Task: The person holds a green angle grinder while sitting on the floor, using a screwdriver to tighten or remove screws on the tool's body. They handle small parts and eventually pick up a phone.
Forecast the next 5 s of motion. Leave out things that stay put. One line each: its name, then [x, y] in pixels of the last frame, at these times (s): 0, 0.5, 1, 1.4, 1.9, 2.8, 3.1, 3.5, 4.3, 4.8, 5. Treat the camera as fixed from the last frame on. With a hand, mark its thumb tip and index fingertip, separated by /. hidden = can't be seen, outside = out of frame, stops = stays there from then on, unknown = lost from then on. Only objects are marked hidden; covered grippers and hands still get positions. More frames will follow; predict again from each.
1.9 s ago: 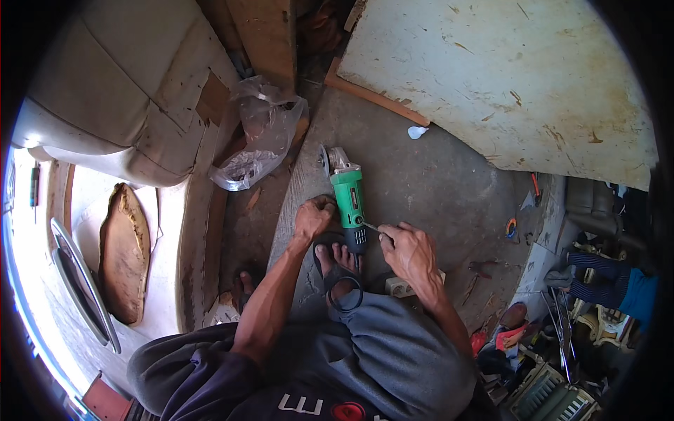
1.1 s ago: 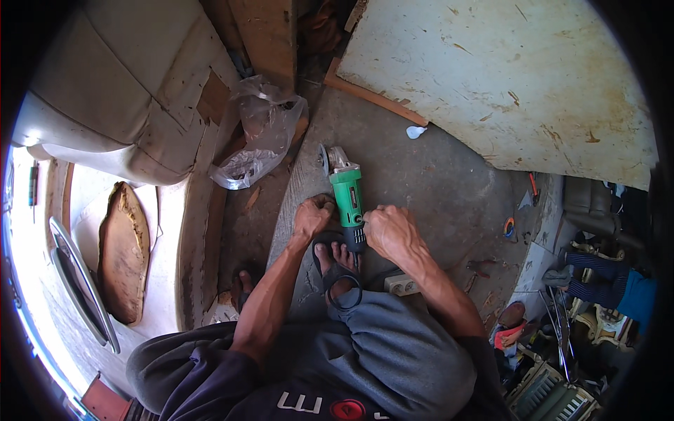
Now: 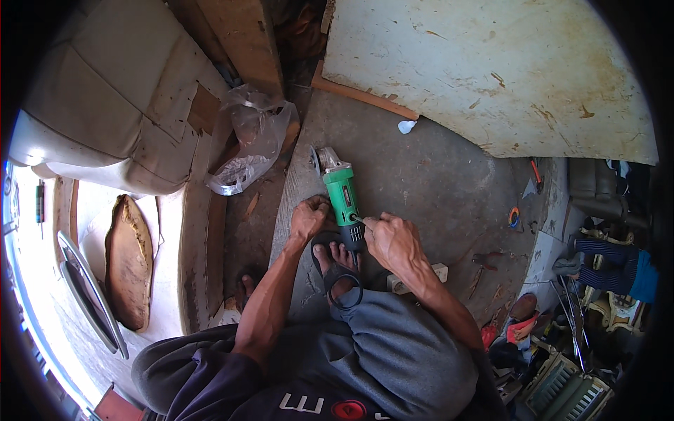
orange-handled screwdriver: [364, 221] [359, 220] [375, 231] [366, 223] [359, 216] [362, 222] [365, 224] [360, 220] [371, 247] [373, 255] [384, 238]
right hand: [371, 229]/[369, 221] [358, 231]/[363, 230] [380, 236]/[379, 227] [374, 228]/[372, 221] [368, 220]/[369, 221] [371, 232]/[370, 223] [372, 235]/[371, 226] [365, 227]/[371, 227] [364, 253]/[368, 250] [367, 256]/[374, 254] [372, 245]/[376, 245]

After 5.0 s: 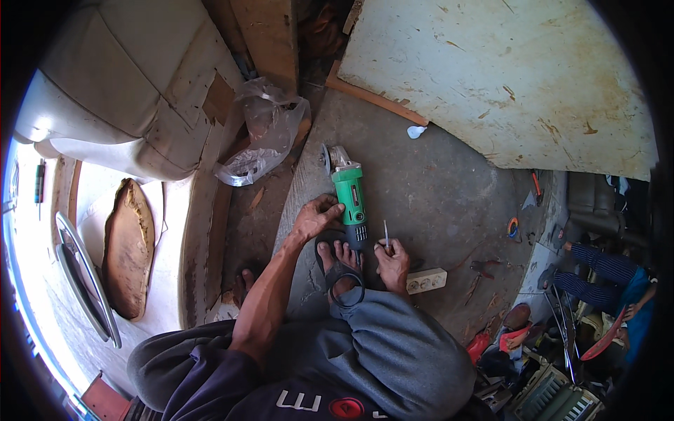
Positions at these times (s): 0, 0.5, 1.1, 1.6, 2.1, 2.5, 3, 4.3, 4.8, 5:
green angle grinder: [349, 195] [349, 194] [349, 195] [352, 195] [348, 190] [347, 184] [343, 178] [347, 186] stops
orange-handled screwdriver: [388, 240] [371, 222] [375, 212] [378, 211] [380, 223] hidden hidden [365, 228] [370, 216] [370, 220]
left hand: [340, 207]/[336, 204] [342, 206]/[338, 205] [341, 207]/[336, 204] [342, 207]/[333, 198] [359, 227]/[359, 212] [359, 227]/[357, 211] [353, 224]/[347, 207] [359, 225]/[360, 210] stops
right hand: [375, 246]/[378, 247] [363, 222]/[367, 211] [362, 217]/[365, 217] [374, 220]/[381, 214] [389, 233]/[385, 223] [363, 241]/[366, 233] [357, 216]/[367, 199] [373, 231]/[374, 205] [378, 229]/[377, 211] [378, 230]/[379, 215]

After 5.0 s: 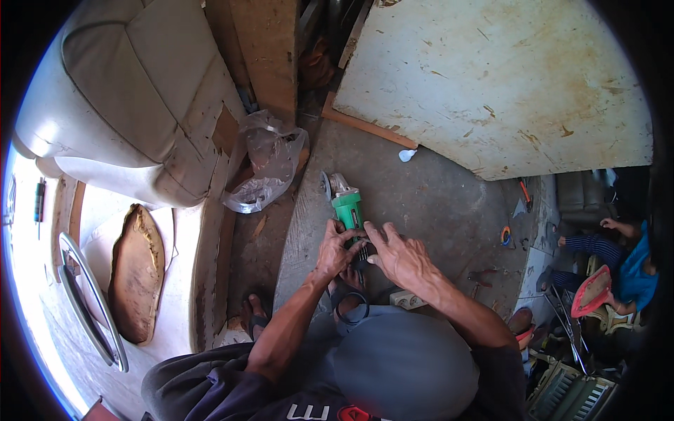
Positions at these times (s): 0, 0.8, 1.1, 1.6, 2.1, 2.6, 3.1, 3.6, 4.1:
green angle grinder: [348, 210] [347, 211] [347, 212] [349, 210] [384, 191] [393, 200] [395, 212] [367, 213] [379, 216]
orange-handled screwdriver: [370, 241] [373, 241] [378, 237] [436, 221] stops
left hand: [364, 245]/[363, 232] [363, 245]/[363, 232] [362, 245]/[359, 228] [371, 250]/[345, 239] [374, 272]/[373, 231] [375, 278]/[375, 242] [380, 268]/[353, 256] [363, 269]/[339, 260] [362, 273]/[351, 259]
right hand: [379, 248]/[379, 234] [380, 245]/[384, 240] [387, 228]/[393, 231] [350, 217]/[348, 213] [394, 188]/[370, 182] [402, 197]/[380, 184] [405, 208]/[390, 194] [376, 212]/[358, 204] [388, 214]/[368, 202]

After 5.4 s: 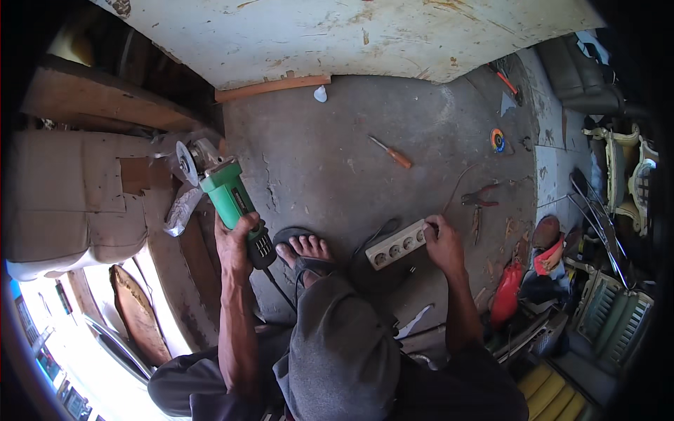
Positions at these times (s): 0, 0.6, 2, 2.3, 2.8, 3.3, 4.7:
green angle grinder: [229, 199] [263, 197] [249, 195] [251, 192] [282, 191] [319, 159] [320, 179]
black power plug: [405, 273] [416, 278] [396, 255] [394, 255] hidden hidden [395, 257]
left hand: [254, 216]/[242, 203] [280, 213]/[271, 202] [269, 210]/[260, 201] [272, 210]/[263, 202] [296, 199]/[297, 202] [290, 213]/[297, 183] [309, 241]/[294, 228]
right hand: [427, 226]/[429, 221] [410, 276]/[414, 274] [404, 260]/[404, 251] [398, 259]/[400, 255] [345, 196]/[334, 196] [346, 142]/[307, 140] [333, 168]/[310, 166]

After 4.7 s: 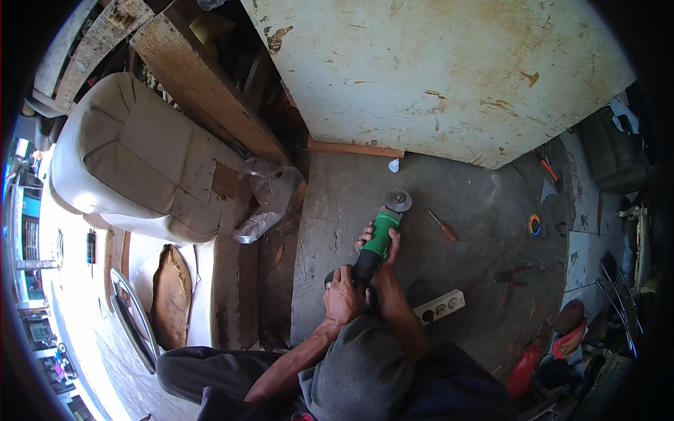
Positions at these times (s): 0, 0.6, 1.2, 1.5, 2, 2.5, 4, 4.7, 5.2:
green angle grinder: [380, 236] [384, 230] [348, 248] [348, 238] [353, 232] [334, 223] [355, 207] [348, 200] [352, 207]
white power strip: [438, 308] [438, 308] [438, 308] [438, 308] [430, 306] [468, 300] stops
left hand: [359, 285]/[349, 271] [354, 281]/[344, 268] [361, 276]/[353, 254] [360, 262]/[346, 248] [360, 261]/[341, 249] [344, 243]/[344, 234] [375, 230]/[347, 224] [364, 222]/[349, 221] [363, 231]/[346, 224]
right hand: [393, 230]/[374, 224] [391, 226]/[380, 216] [385, 273]/[396, 260] [427, 319]/[427, 321] [427, 303]/[436, 303] [486, 317]/[496, 321] unknown

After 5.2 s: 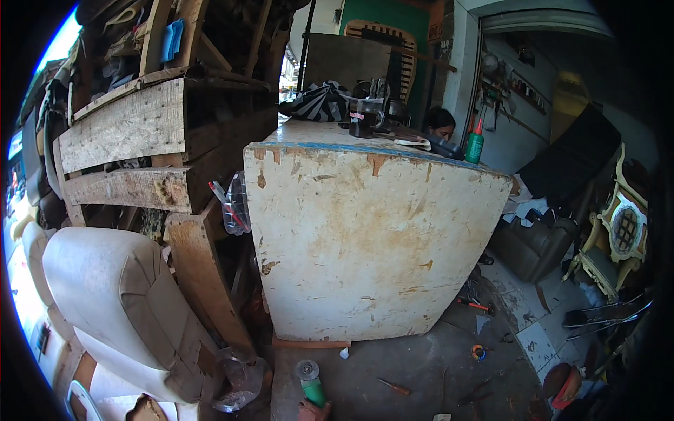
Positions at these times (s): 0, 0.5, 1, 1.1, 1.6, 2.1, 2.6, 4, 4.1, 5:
green angle grinder: [313, 388] [316, 391] [320, 393] [308, 396] [295, 398] [301, 398] stops
orange-handled screwdriver: [395, 386] [395, 386] [393, 383] [374, 395] [319, 414] stops
left hand: [326, 406]/[309, 403] [315, 405]/[309, 407] [341, 415]/[313, 407] [330, 417]/[304, 407] [309, 417]/[291, 411] [317, 419]/[297, 413] stops

